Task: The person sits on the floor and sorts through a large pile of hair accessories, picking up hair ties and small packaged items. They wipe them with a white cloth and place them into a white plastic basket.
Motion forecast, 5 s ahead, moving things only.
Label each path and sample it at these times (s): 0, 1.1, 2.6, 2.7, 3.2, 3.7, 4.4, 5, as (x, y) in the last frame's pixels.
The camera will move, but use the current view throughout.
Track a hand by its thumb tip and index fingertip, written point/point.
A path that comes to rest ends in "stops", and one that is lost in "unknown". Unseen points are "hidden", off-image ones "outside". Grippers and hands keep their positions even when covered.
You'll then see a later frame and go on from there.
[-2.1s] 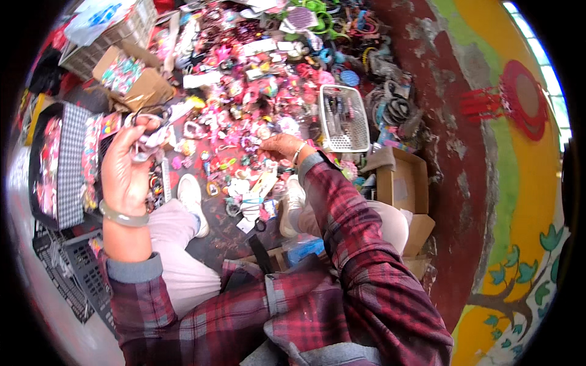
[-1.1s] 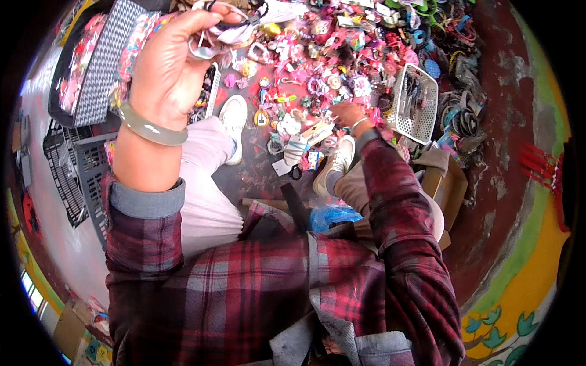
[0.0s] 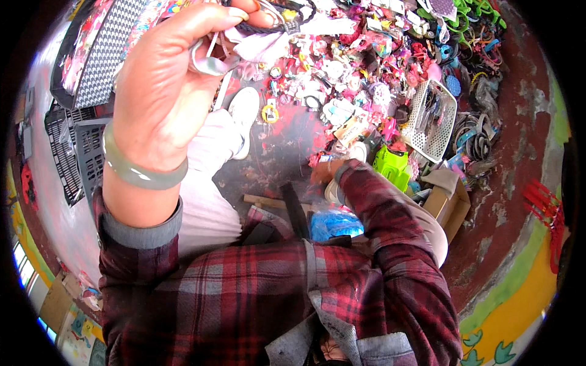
bunch of hair ties: (256, 32) (236, 26) (249, 26) (226, 31) (175, 40) (233, 29) (338, 59) (373, 96)
black hair tie: hidden (309, 112) (317, 128) (290, 136) hidden hidden (412, 91) (400, 92)
left hand: (230, 14)/(255, 3) (196, 21)/(216, 13) (223, 16)/(245, 5) (201, 23)/(226, 11) (172, 23)/(201, 11) (204, 20)/(231, 5) (356, 56)/(362, 57) (398, 76)/(404, 70)
right hand: (317, 179)/(314, 179) (312, 115)/(317, 110) (318, 124)/(319, 121) (290, 132)/(288, 124) (307, 112)/(308, 104) (337, 129)/(339, 123) (423, 86)/(426, 61) (400, 92)/(401, 37)

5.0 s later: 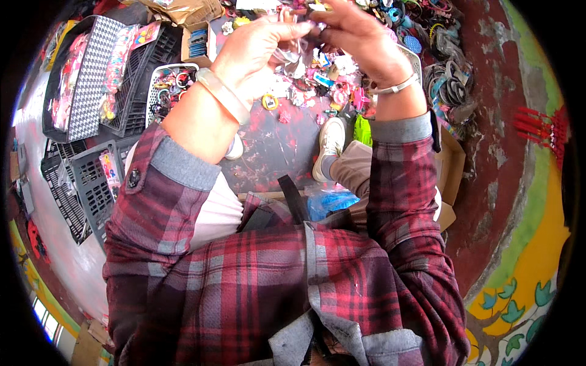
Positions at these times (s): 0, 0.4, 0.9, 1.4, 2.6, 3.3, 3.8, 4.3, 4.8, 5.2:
bunch of hair ties: (291, 44) (290, 20) (271, 19) (263, 4) (266, 3) (270, 3) (262, 15) (241, 25) (280, 40) (287, 57)
thin dark hair tie: hidden hidden hidden hidden hidden (310, 83) (318, 72) (320, 21) (304, 25) (296, 49)
left hand: (303, 21)/(308, 16) outside (254, 4)/(269, 3) outside outside outside (248, 6)/(259, 4) (250, 18)/(255, 16) (289, 14)/(304, 22) (303, 25)/(310, 30)
right hand: (316, 35)/outside (373, 73)/(369, 71) (340, 78)/(346, 75) (326, 65)/(339, 67) (344, 74)/(344, 71) (307, 86)/(312, 86) (327, 71)/(324, 73) (355, 24)/(346, 34) (335, 26)/(326, 41) (300, 56)/(307, 49)

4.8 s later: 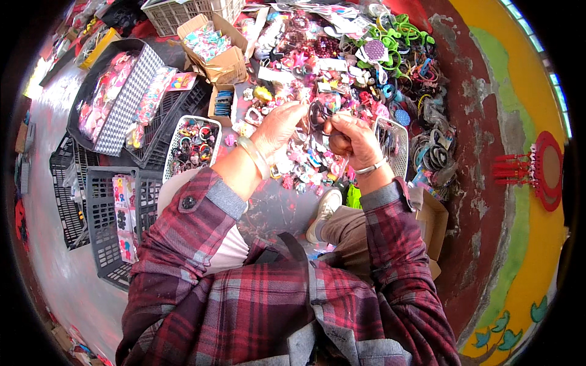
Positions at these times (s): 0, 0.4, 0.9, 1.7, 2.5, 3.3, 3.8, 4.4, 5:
bunch of hair ties: (300, 124) (303, 137) (310, 137) (294, 102) (301, 135) (307, 132) hidden hidden hidden
white cloth: hidden hidden (420, 264) (420, 264) (399, 260) (383, 205) (318, 143) (312, 147) (310, 143)
thin dark hair tie: (318, 114) (310, 131) hidden hidden hidden hidden hidden hidden hidden
left hand: (309, 105)/(318, 112) (317, 113)/(321, 118) (321, 118)/(321, 118) (300, 89)/(303, 88) (305, 126)/(308, 125) (314, 123)/(318, 120) (331, 146)/(340, 128) (344, 149)/(348, 141) (322, 124)/(318, 111)
right hand: (339, 117)/(332, 128) (312, 137)/(317, 131) (323, 145)/(325, 136) (448, 228)/(446, 226) (403, 275)/(398, 276) (428, 187)/(429, 183) (375, 112)/(380, 105) (333, 134)/(324, 121) (324, 133)/(304, 125)

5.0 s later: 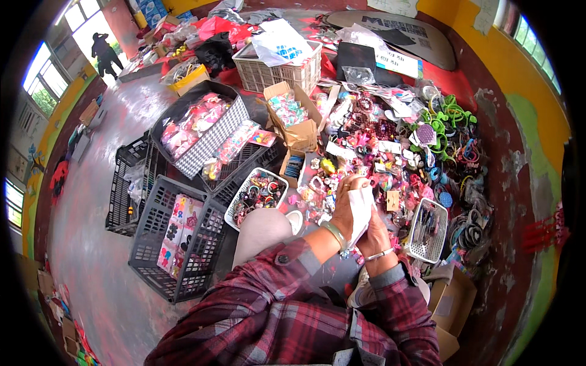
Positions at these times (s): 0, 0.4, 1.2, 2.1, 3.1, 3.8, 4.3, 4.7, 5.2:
white cloth: (360, 209) (375, 212) (371, 203) (373, 215) (387, 196) (363, 195) (361, 193) (347, 201) (352, 203)
left hand: (371, 194)/(369, 184) (354, 180)/(362, 178) (364, 184)/(371, 174) (365, 182)/(371, 177) (378, 204)/(385, 192) (364, 198)/(372, 196) (359, 193)/(371, 198) (351, 187)/(363, 182) (352, 187)/(365, 180)
right hand: (372, 201)/(358, 194) (391, 200)/(380, 187) (392, 189)/(376, 179) (391, 191)/(378, 176) (391, 193)/(388, 183) (371, 199)/(378, 182) (365, 200)/(368, 184) (356, 206)/(358, 187) (357, 206)/(361, 186)

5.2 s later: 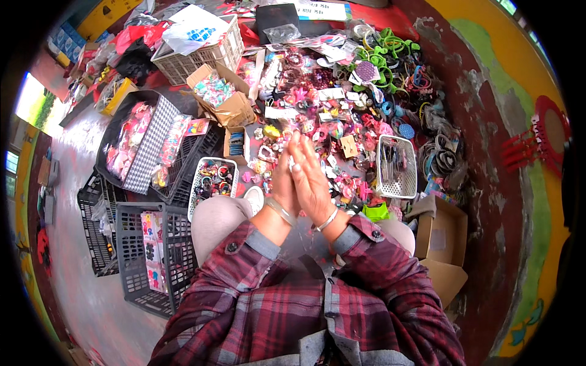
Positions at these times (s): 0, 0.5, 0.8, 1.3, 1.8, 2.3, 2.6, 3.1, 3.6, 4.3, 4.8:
white cloth: (292, 165) (291, 165) (287, 159) (281, 170) (288, 156) (286, 168) (293, 160) (281, 158) (293, 157) (307, 155) (297, 164)
left hand: (288, 148)/(302, 136) (288, 154)/(304, 140) (285, 143)/(304, 134) (278, 144)/(298, 133) (291, 148)/(314, 143) (282, 151)/(305, 140) (277, 139)/(294, 128) (285, 148)/(301, 134) (286, 152)/(306, 142) (292, 152)/(310, 149) (287, 144)/(306, 135)
right hand: (297, 167)/(296, 144) (295, 167)/(296, 143) (299, 168)/(297, 147) (295, 173)/(290, 150) (289, 176)/(290, 152) (294, 171)/(292, 146) (300, 175)/(296, 152) (290, 179)/(291, 152) (296, 173)/(290, 150) (305, 158)/(314, 133) (300, 170)/(301, 148)

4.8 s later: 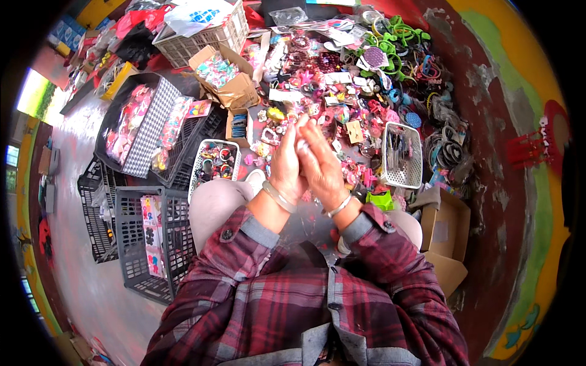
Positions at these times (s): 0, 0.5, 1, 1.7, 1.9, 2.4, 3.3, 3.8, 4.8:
white cloth: (299, 146) (294, 146) hidden hidden hidden hidden (317, 146) (316, 149) (347, 136)
left hand: (289, 126)/(309, 116) (281, 124)/(298, 113) (298, 136)/(311, 122) (304, 134)/(322, 132) (296, 135)/(317, 131) (315, 138)/(331, 136) (311, 136)/(331, 128) (300, 128)/(321, 123) (304, 130)/(315, 121)
right hand: (303, 153)/(305, 130) (297, 160)/(294, 135) (295, 161)/(289, 135) (320, 137)/(321, 116) (299, 156)/(294, 130) (314, 141)/(323, 113) (323, 132)/(323, 112) (330, 125)/(325, 106) (359, 118)/(338, 103)

